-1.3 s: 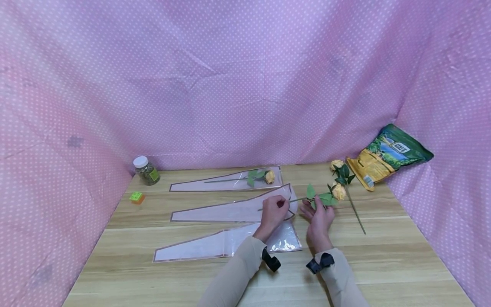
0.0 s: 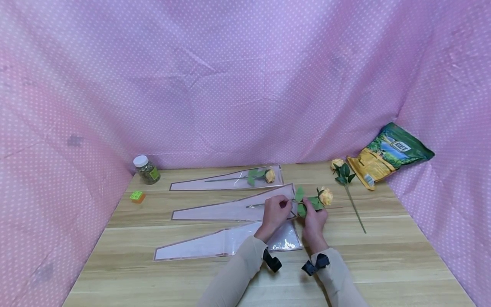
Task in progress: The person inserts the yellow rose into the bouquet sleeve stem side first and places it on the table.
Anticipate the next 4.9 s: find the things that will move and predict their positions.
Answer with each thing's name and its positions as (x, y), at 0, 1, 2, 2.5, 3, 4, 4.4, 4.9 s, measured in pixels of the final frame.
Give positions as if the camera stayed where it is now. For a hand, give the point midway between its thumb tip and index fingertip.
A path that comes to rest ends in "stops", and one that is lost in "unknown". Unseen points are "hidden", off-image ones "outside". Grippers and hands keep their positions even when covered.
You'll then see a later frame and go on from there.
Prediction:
left hand: (291, 205) (292, 206) (293, 207) (293, 206) (293, 204) (295, 205) (285, 194) (273, 190)

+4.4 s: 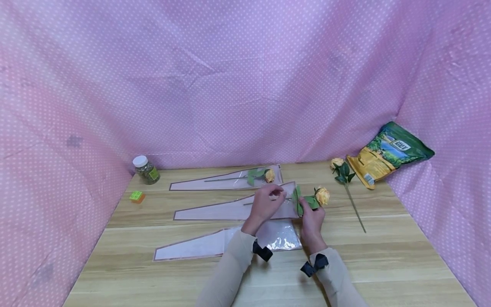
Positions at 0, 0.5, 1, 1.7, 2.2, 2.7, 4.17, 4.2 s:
yellow rose with leafy stem: (299, 200) (299, 200) (301, 199) (297, 197) (297, 195) (296, 197) (285, 199) (284, 199)
left hand: (284, 194) (273, 190) (277, 204) stops
right hand: (303, 198) (304, 197) (304, 197) (303, 195) (315, 191) (322, 189) (310, 188) (310, 188)

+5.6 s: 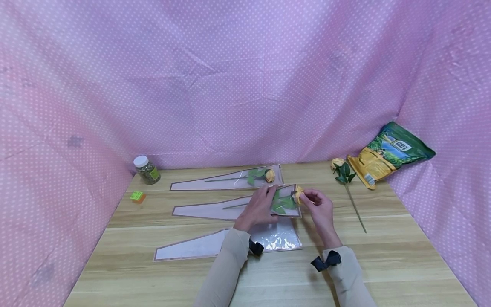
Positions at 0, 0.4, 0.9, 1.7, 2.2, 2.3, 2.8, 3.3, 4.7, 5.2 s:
yellow rose with leafy stem: (278, 200) (274, 201) (273, 202) (272, 202) (270, 203) (269, 203) (259, 203) (256, 201) (251, 198) (251, 198)
clear tapered bouquet sleeve: (239, 207) (238, 207) (237, 207) (236, 207) (236, 207) (234, 207) (223, 208) (222, 204) (228, 201) (228, 201)
left hand: (276, 203) (276, 202) (275, 201) (274, 201) (274, 201) (272, 201) (261, 201) (260, 199) (255, 214) (252, 235)
right hand: (302, 196) (300, 195) (298, 195) (297, 194) (293, 196) (291, 197) (280, 208) (281, 209) (294, 218) (296, 233)

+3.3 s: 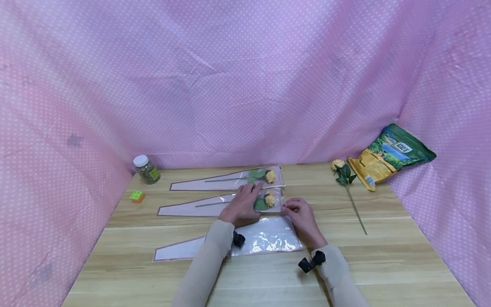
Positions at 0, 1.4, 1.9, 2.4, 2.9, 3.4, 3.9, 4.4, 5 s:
clear tapered bouquet sleeve: (236, 232) (236, 232) (236, 232) (236, 232) (236, 232) (228, 241) stops
left hand: (260, 200) (256, 215) (252, 236) (256, 256) unknown
right hand: (281, 210) (295, 219) (297, 234) (292, 249) (289, 251) (287, 249) (297, 237) (303, 224) (302, 222)

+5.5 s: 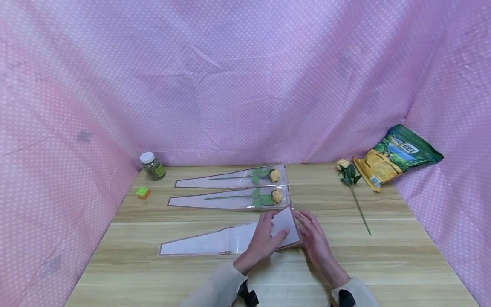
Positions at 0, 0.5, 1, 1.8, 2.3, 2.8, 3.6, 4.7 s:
left hand: (282, 222) (280, 222) (281, 228) (279, 227) (280, 228) (280, 229) (280, 229) (284, 234)
right hand: (302, 215) (294, 210) (289, 213) (289, 213) (288, 215) (286, 215) (288, 215) (284, 220)

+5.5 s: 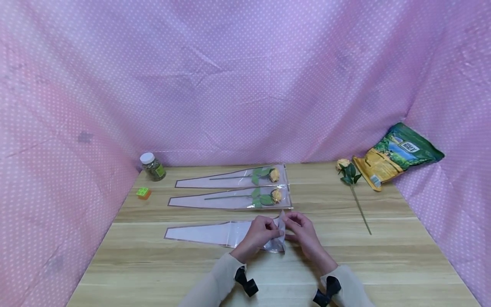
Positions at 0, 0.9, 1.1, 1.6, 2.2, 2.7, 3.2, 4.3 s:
left hand: (278, 237) (277, 230) (276, 227) (275, 229) (281, 229) (285, 230) stops
right hand: (283, 219) (291, 222) (293, 223) (294, 223) (294, 225) (295, 227) (295, 225) (359, 207)

